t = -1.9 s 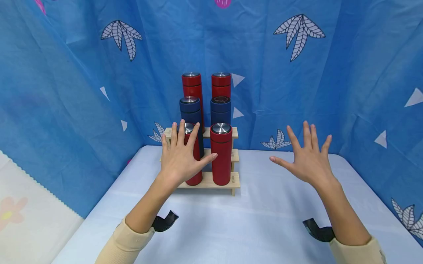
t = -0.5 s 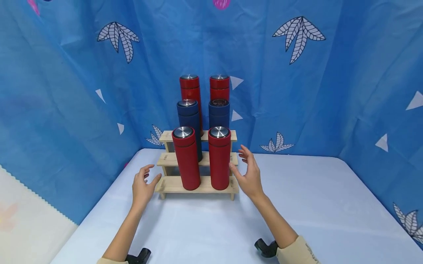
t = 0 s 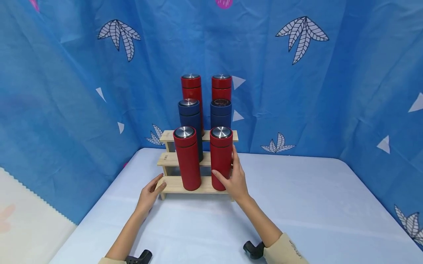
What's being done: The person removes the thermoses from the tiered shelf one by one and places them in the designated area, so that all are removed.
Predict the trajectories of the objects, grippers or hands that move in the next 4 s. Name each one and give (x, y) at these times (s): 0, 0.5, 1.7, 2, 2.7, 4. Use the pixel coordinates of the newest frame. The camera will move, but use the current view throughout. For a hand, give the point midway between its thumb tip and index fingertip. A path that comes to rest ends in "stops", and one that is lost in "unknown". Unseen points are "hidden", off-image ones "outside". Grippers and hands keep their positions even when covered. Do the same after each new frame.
red thermos with silver lid: (221, 158) (225, 162) (259, 151) stops
right hand: (223, 160) (227, 164) (261, 150) (261, 151) (264, 157) (189, 164)

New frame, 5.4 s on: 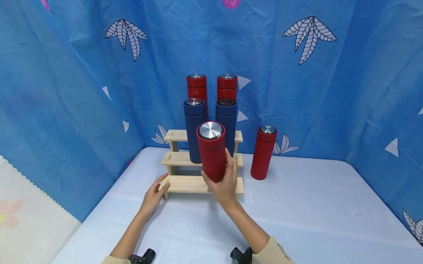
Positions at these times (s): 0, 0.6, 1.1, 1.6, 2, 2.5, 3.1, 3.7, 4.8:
red thermos with silver lid: (213, 153) (264, 136) (296, 137) (297, 148) (296, 153) stops
right hand: (213, 162) (263, 146) (294, 145) (298, 154) (296, 159) (296, 160) (296, 161) (297, 160) (231, 133)

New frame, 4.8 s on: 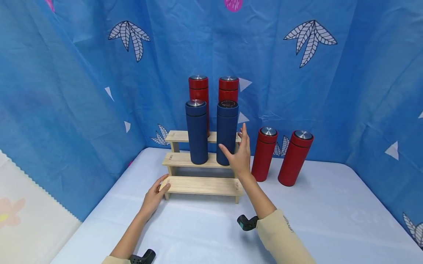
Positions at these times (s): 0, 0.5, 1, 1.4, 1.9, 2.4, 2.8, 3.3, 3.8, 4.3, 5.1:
blue thermos with dark lid: (227, 133) (227, 133) (231, 137) (234, 142) (256, 142) (308, 132) (334, 139) (329, 154) (325, 161) stops
right hand: (232, 134) (228, 139) (231, 145) (235, 151) (257, 151) (306, 143) (334, 148) (331, 160) (328, 168) stops

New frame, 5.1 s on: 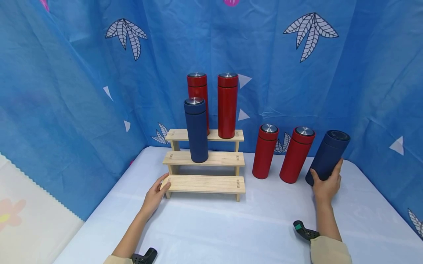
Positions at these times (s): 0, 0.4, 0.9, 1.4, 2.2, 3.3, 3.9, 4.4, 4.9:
blue thermos with silver lid: (197, 130) (197, 130) (197, 130) (197, 130) (197, 130) (204, 143) (244, 149) (315, 163) (343, 178)

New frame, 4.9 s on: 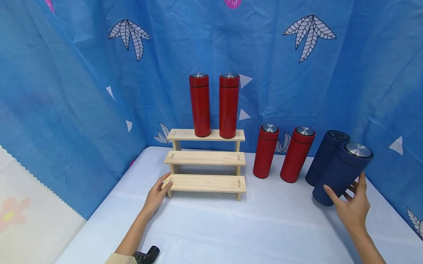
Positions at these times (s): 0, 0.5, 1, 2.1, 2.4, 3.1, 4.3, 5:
glossy red thermos with silver lid: (229, 106) (229, 106) (229, 106) (229, 106) (229, 106) (229, 106) (232, 116) (258, 140)
right hand: (346, 180) (348, 184) (348, 184) (328, 173) (285, 156) (239, 100) (236, 118) (263, 146)

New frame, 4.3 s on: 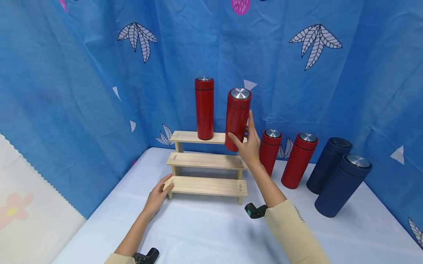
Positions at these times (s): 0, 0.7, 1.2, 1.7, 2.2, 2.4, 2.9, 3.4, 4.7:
glossy red thermos with silver lid: (237, 120) (262, 145) (295, 161) (304, 172) (308, 178) stops
right hand: (240, 123) (266, 151) (299, 168) (309, 179) (312, 183) (311, 184) (312, 184) (312, 185) (322, 181)

